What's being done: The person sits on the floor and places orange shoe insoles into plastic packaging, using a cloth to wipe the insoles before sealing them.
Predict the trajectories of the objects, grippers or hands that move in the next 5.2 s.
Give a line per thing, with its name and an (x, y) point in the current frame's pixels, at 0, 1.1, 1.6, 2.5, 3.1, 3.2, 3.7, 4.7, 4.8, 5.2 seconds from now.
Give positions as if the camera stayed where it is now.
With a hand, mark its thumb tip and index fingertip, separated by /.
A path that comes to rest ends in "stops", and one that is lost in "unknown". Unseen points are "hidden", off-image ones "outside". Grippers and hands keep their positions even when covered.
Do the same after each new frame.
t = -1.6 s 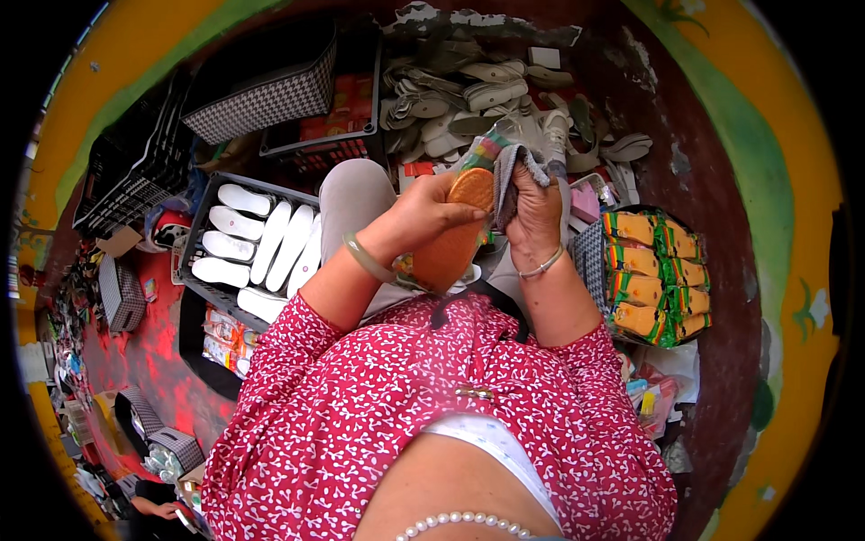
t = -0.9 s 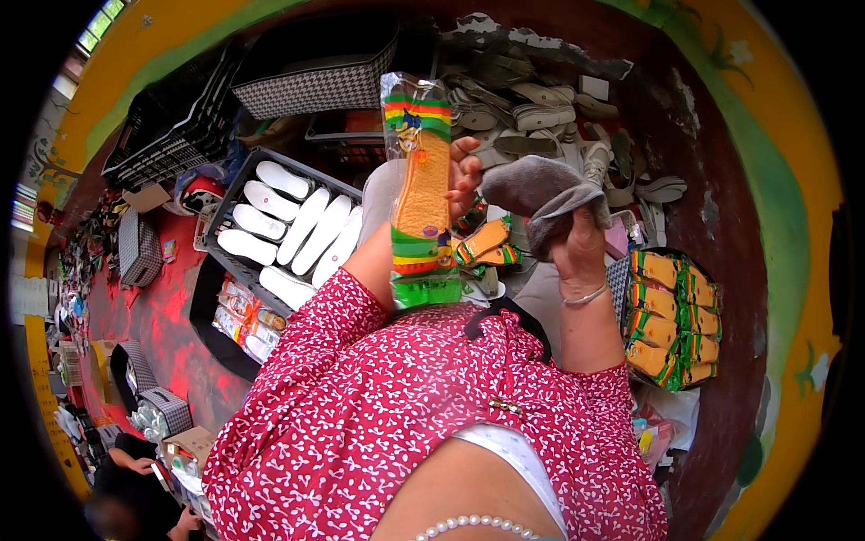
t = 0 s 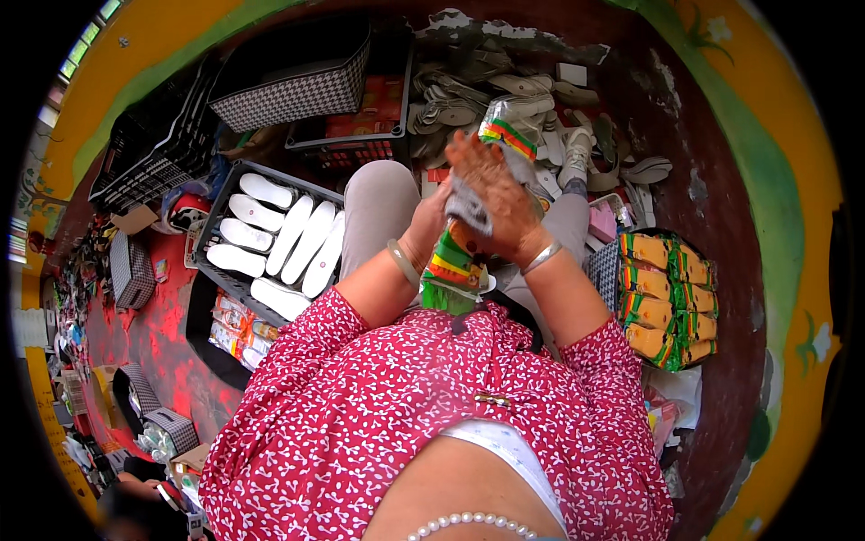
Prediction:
orange insole pack in green striped wrapper: (473, 216) (461, 241) (441, 213) (443, 216) (443, 216) (440, 205) (461, 236) (414, 148) (411, 137) (420, 140)
gray wiping cloth: (473, 200) (494, 181) (563, 170) (522, 161) (443, 218) (441, 231) (485, 145) (432, 155) (432, 158) (442, 180)
left hand: (444, 170)/(482, 168) (496, 225)/(512, 173) (445, 183)/(460, 159) (431, 167)/(465, 172) (410, 145)/(461, 141) (409, 147)/(460, 143) (462, 192)/(485, 185) (408, 151)/(444, 142) (399, 138)/(437, 126) (413, 135)/(451, 130)
right hand: (452, 204)/(454, 144) (474, 126)/(471, 114) (609, 151)/(572, 139) (538, 144)/(534, 128) (427, 249)/(418, 203) (428, 257)/(412, 215) (471, 147)/(469, 135) (432, 174)/(427, 131) (426, 194)/(416, 149) (434, 201)/(426, 158)

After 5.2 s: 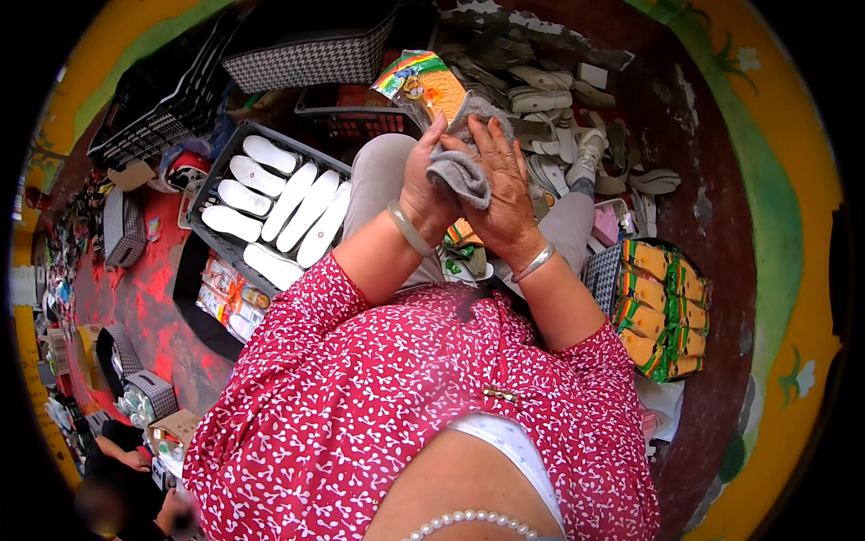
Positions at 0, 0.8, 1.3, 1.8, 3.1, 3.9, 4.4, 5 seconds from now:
orange insole pack in green striped wrapper: (443, 119) (437, 103) (443, 125) (402, 96) (443, 117) (435, 153) (461, 194) (470, 220)
gray wiping cloth: (462, 162) (500, 190) (501, 185) (528, 211) (492, 210) (541, 171) (524, 189) (545, 196)
left hand: (437, 112)/(478, 113) (434, 102)/(467, 85) (456, 124)/(464, 116) (411, 96)/(417, 84) (434, 107)/(438, 93) (446, 146)/(451, 122) (472, 182)/(480, 174) (482, 206)/(482, 205)
right hand: (452, 183)/(449, 138) (506, 162)/(494, 145) (490, 173)/(490, 152) (539, 174)/(522, 161) (499, 176)/(505, 163) (612, 165)/(542, 136) (545, 163)/(524, 137) (560, 159)/(566, 150)

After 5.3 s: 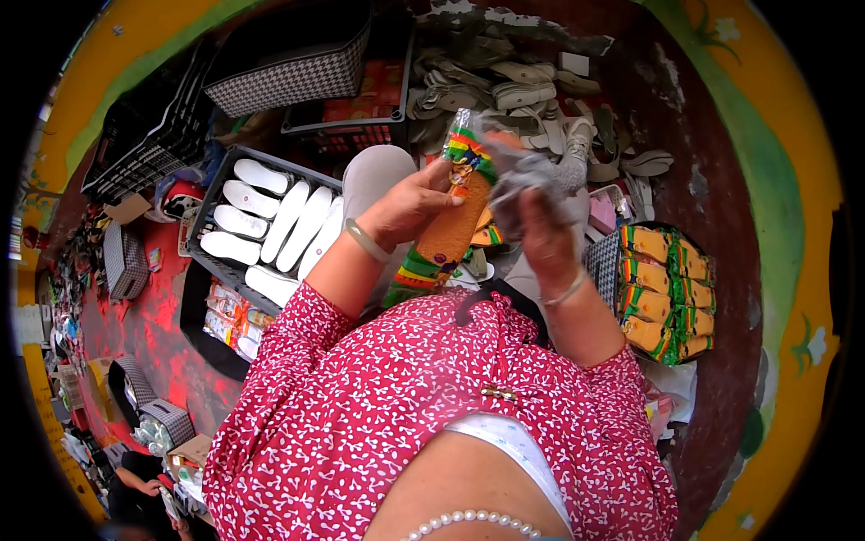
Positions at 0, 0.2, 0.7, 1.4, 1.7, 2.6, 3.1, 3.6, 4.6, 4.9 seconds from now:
orange insole pack in green striped wrapper: (453, 216) (460, 223) (468, 224) (466, 229) (469, 213) (485, 226) (425, 161) (469, 178) (487, 194) (487, 213)
gray wiping cloth: (520, 183) (461, 200) (478, 141) (461, 162) (524, 150) (540, 160) (545, 201) (537, 211) (538, 217) (532, 229)
left hand: (465, 188)/(480, 170) (457, 207)/(480, 185) (415, 144)/(485, 142) (411, 148)/(481, 151) (465, 184)/(474, 151) (503, 204)/(518, 176) (404, 113)/(414, 96) (462, 142)/(480, 133) (475, 166)/(487, 143) (474, 151)/(481, 143)
right hand: (518, 192)/(508, 144) (445, 199)/(449, 154) (455, 169)/(463, 123) (448, 183)/(456, 135) (540, 114)/(518, 114) (538, 145)/(534, 132) (558, 182)/(538, 147) (535, 176)/(533, 154) (520, 179)/(514, 159) (522, 172)/(520, 160)

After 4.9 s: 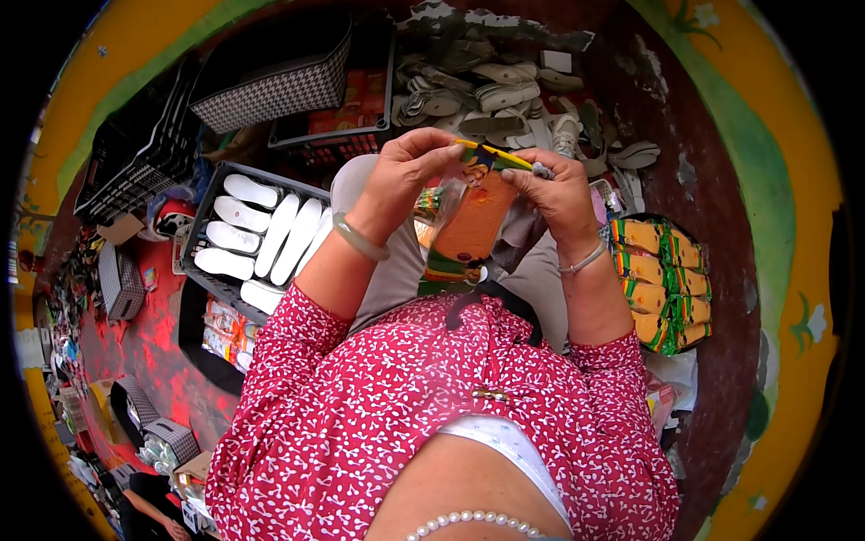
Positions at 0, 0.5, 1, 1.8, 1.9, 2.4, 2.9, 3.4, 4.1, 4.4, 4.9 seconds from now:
orange insole pack in green striped wrapper: (473, 216) (468, 203) (484, 204) (590, 178) (641, 215) (709, 322) (671, 322) (672, 322) (659, 313) (657, 313) (648, 309)
gray wiping cloth: (519, 230) (504, 249) (513, 246) (541, 230) (493, 223) (486, 222) (477, 228) stops
left hand: (456, 155)/(464, 147) (453, 151)/(457, 152) (493, 158)/(496, 162) (504, 228)/(519, 210) (495, 212)/(506, 207) (487, 204)/(500, 198) (478, 211)/(490, 204) stops
right hand: (506, 174)/(504, 161) (505, 174)/(503, 165) (523, 173)/(521, 173) (623, 187)/(617, 184) (663, 228)/(658, 223) (705, 342)/(711, 340) (637, 331)/(642, 322) (665, 322)/(659, 318) (622, 291)/(622, 285) (627, 293)/(627, 284) (617, 301)/(654, 305)

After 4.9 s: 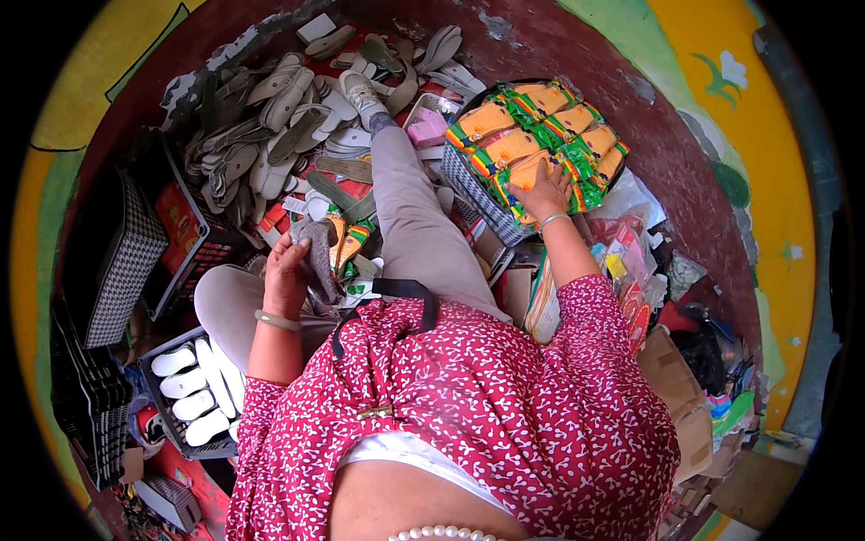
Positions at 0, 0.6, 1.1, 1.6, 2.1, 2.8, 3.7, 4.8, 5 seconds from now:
gray wiping cloth: (318, 254) (312, 254) (319, 187) (407, 147) (400, 232) (388, 235) (334, 215) (304, 300) (304, 298)
orange insole pack in green striped wrapper: (350, 243) (350, 243) (350, 243) (350, 243) (342, 241) (339, 229) (274, 278) (294, 292) (293, 293)
left hand: (305, 242)/(312, 225) (299, 241)/(304, 223) (293, 175)/(306, 178) (326, 190)/(326, 201) (344, 246)/(326, 233) (342, 226)/(327, 215) (256, 329)/(248, 291) (222, 290)/(231, 278) (213, 292)/(220, 281)
right hand: (508, 186)/(547, 160) (521, 174)/(551, 156) (320, 200)/(314, 194) (446, 108)/(417, 104) (403, 203)/(387, 202) (390, 203)/(376, 204) (305, 222)/(331, 199) (267, 278)/(264, 275) (269, 278)/(271, 277)

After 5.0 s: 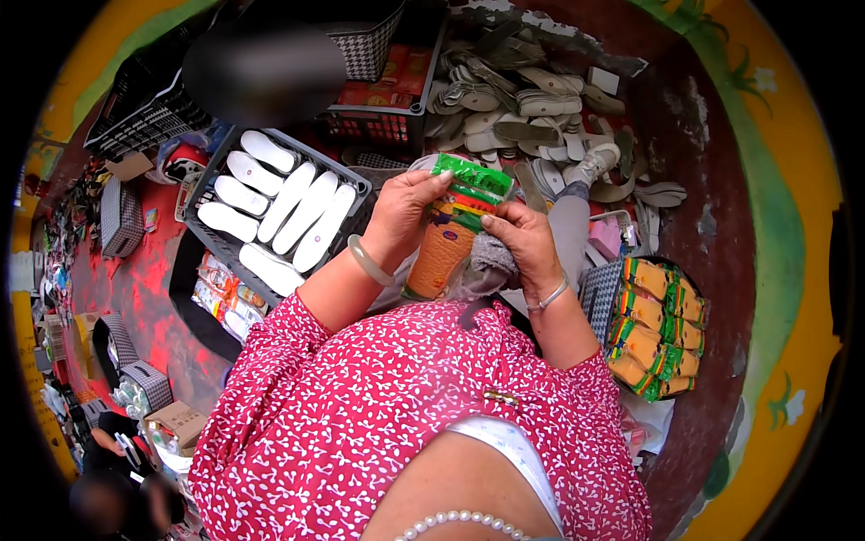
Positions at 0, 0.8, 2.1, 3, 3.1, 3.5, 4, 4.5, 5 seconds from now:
gray wiping cloth: (489, 261) (541, 192) (523, 205) (500, 196) (520, 207) (503, 211) (517, 208) (537, 201) (510, 211)
orange insole pack in green striped wrapper: (450, 234) (447, 229) (453, 240) (465, 239) (467, 237) (461, 237) (469, 241) (475, 238) (478, 257)
left hand: (445, 176)/(459, 178) (442, 152)/(475, 158) (457, 193)/(475, 193) (447, 184)/(484, 185) (451, 173)/(492, 173) (457, 170)/(492, 171) (491, 200)/(500, 195) (477, 193)/(494, 190) (511, 211)/(523, 210)
right hand: (485, 220)/(481, 218) (568, 176)/(564, 154) (542, 204)/(548, 168) (511, 164)/(493, 160) (531, 169)/(505, 160) (504, 185)/(504, 160) (517, 184)/(526, 170) (550, 178)/(552, 167) (499, 211)/(492, 165)

